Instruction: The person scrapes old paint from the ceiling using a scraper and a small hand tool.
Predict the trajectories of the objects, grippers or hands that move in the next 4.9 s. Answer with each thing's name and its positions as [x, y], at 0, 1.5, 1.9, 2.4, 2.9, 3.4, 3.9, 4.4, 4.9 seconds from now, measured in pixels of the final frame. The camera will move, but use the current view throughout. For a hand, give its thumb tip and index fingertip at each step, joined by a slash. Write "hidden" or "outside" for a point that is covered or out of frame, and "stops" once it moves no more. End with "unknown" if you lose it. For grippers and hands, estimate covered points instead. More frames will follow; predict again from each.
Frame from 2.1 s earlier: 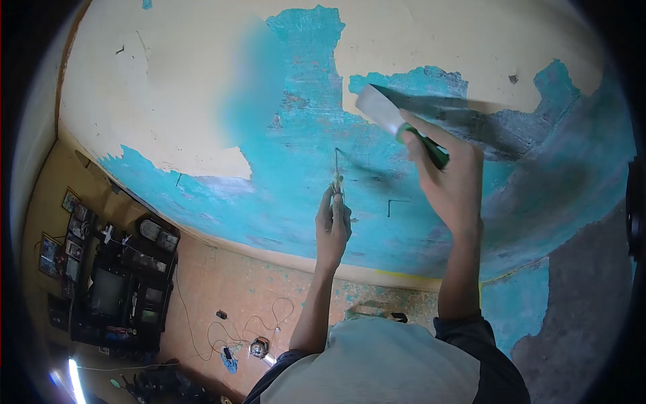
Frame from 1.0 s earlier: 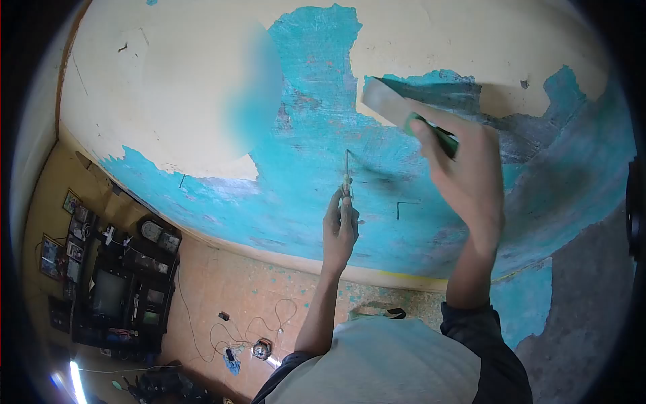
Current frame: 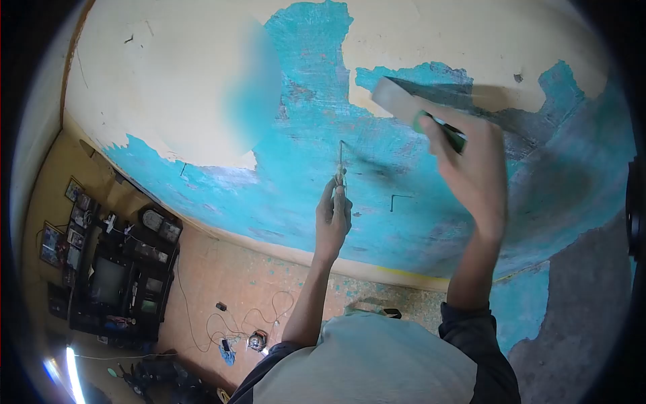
green-handled paint scraper: [417, 117] [365, 109] [359, 106] [383, 115] [389, 118] [381, 116] [360, 109] [383, 121] [388, 122]
right hand: [422, 120]/[417, 98] [370, 130]/[367, 91] [369, 127]/[367, 88] [387, 132]/[388, 94] [393, 138]/[393, 99] [389, 137]/[387, 99] [367, 128]/[363, 88] [388, 142]/[390, 102] [391, 143]/[396, 101]

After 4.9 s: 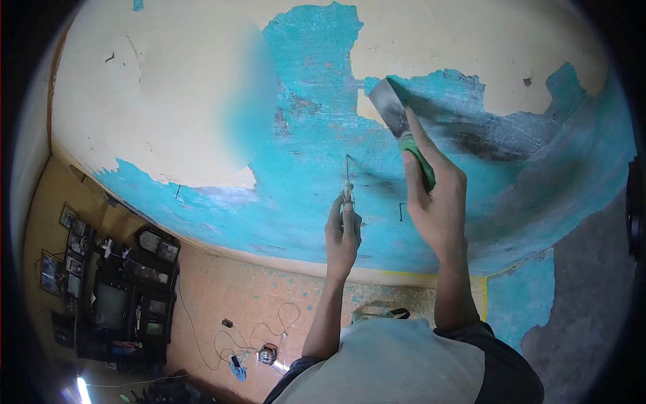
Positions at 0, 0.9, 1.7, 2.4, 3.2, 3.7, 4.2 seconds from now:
green-handled paint scraper: [404, 136] [397, 132] [387, 130] [410, 139] [422, 143] [463, 172] [462, 167]
right hand: [409, 158]/[411, 113] [402, 152]/[400, 110] [395, 151]/[391, 106] [415, 161]/[408, 115] [422, 161]/[419, 119] [464, 187]/[467, 154] [464, 179]/[467, 149]

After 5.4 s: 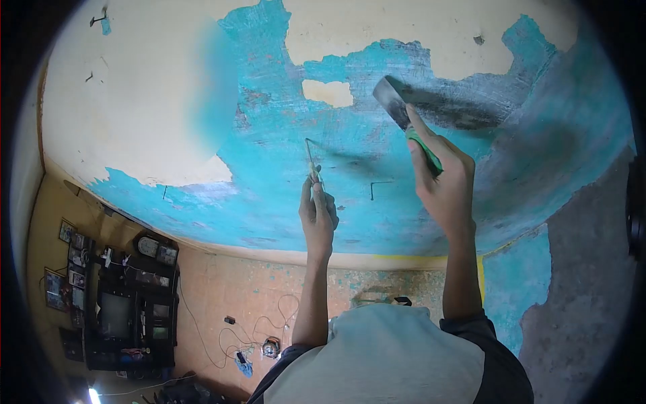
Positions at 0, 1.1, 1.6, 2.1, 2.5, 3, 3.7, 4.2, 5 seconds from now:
green-handled paint scraper: [409, 129] [384, 125] [353, 119] [399, 134] [398, 136] [396, 138] [383, 130] [391, 133] [386, 128]
right hand: [414, 145]/[409, 107] [394, 139]/[385, 104] [364, 137]/[352, 100] [403, 149]/[399, 114] [403, 152]/[400, 114] [398, 153]/[393, 116] [391, 147]/[387, 111] [397, 151]/[393, 111] [397, 146]/[389, 107]

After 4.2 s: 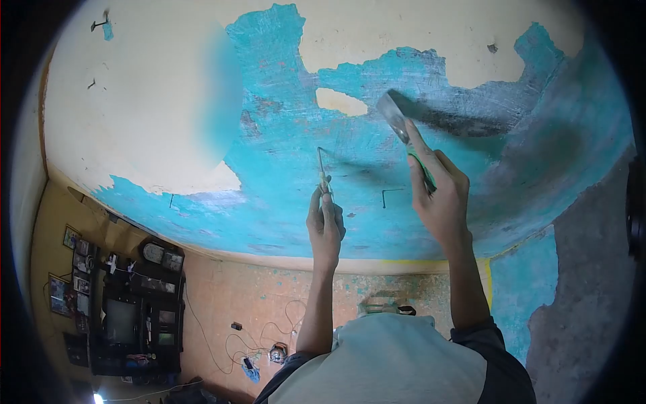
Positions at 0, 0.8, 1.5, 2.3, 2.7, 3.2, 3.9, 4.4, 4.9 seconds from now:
green-handled paint scraper: [408, 143] [403, 138] [348, 121] [369, 123] [363, 121] [363, 122] [331, 120] [386, 140] [376, 133]
right hand: [413, 160]/[410, 121] [413, 156]/[406, 117] [373, 142]/[352, 102] [384, 141]/[366, 101] [375, 138]/[358, 95] [374, 140]/[358, 97] [351, 138]/[327, 99] [386, 156]/[397, 124] [375, 151]/[388, 116]

